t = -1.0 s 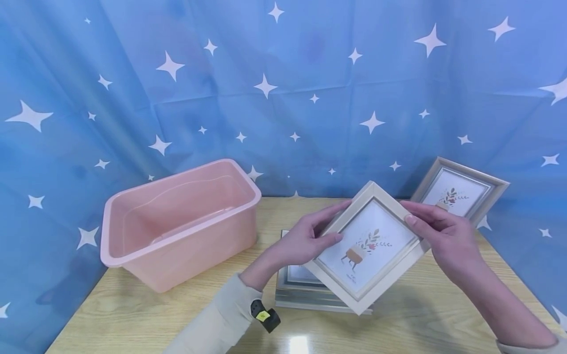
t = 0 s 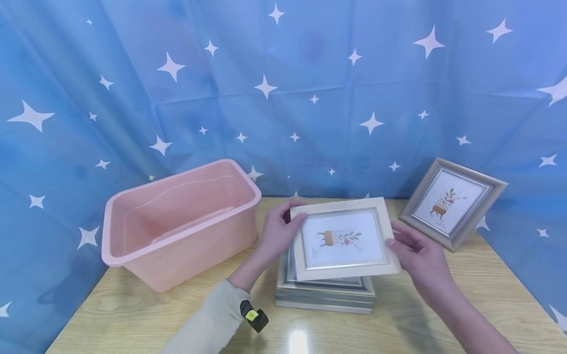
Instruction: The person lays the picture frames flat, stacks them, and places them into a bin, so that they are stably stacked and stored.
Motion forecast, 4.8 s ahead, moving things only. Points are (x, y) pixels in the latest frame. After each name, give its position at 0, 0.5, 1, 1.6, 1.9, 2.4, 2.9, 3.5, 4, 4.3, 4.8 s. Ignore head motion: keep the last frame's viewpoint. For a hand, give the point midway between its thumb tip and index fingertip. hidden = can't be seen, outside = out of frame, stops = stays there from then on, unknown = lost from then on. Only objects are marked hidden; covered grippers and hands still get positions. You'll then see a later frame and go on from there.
cream picture frame: (344, 239) (327, 256) (327, 258) (315, 258) stops
left hand: (315, 209) (304, 220) stops
right hand: (396, 230) (376, 259) (375, 259) (374, 261) (375, 262) (414, 235) (470, 182) (482, 165) unknown

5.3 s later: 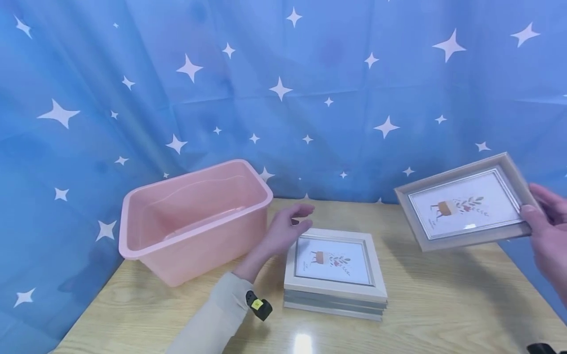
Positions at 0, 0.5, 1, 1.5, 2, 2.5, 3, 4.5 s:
silver-grey picture frame: (466, 205) (422, 211) (380, 233) (366, 240) (366, 241) (367, 237) (360, 229) (336, 252)
left hand: (321, 214) (336, 197) (354, 190) (359, 196) (357, 200) (352, 205) (329, 207) (316, 217)
right hand: (536, 194) (490, 193) (433, 200) (413, 204) (413, 204) (417, 204) (419, 209) (393, 266)

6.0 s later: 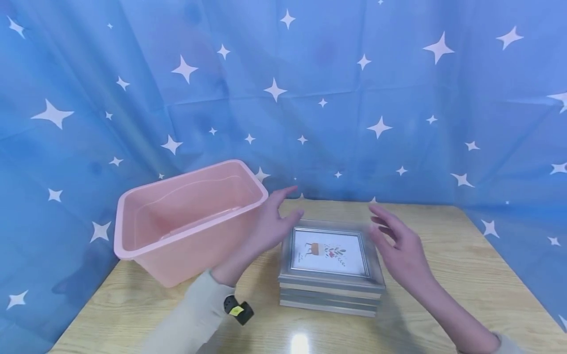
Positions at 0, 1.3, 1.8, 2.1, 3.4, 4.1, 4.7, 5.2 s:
pink plastic bin: (192, 221) (195, 220) (197, 219) (205, 213) (255, 199) (290, 196) (316, 195) (321, 196)
left hand: (306, 198) (138, 229) (139, 225) (148, 218) (206, 193) (242, 187) (269, 184) (274, 181)
right hand: (375, 218) (254, 190) (257, 191) (264, 188) (312, 184) (346, 187) (375, 189) (385, 190)

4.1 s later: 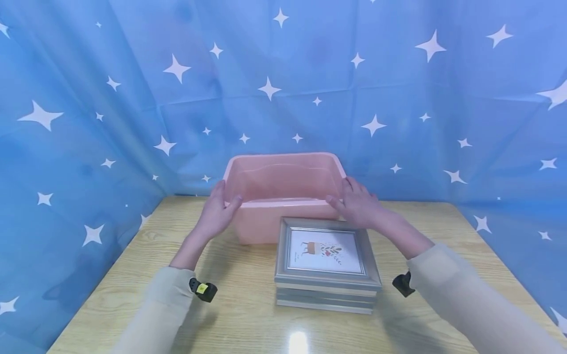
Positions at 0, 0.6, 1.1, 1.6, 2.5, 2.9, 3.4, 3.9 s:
pink plastic bin: (285, 196) (311, 194) (317, 194) stops
left hand: (237, 187) (264, 183) (269, 180) (268, 209) (298, 242) stops
right hand: (341, 185) (370, 187) (380, 188) (394, 221) (366, 245) stops

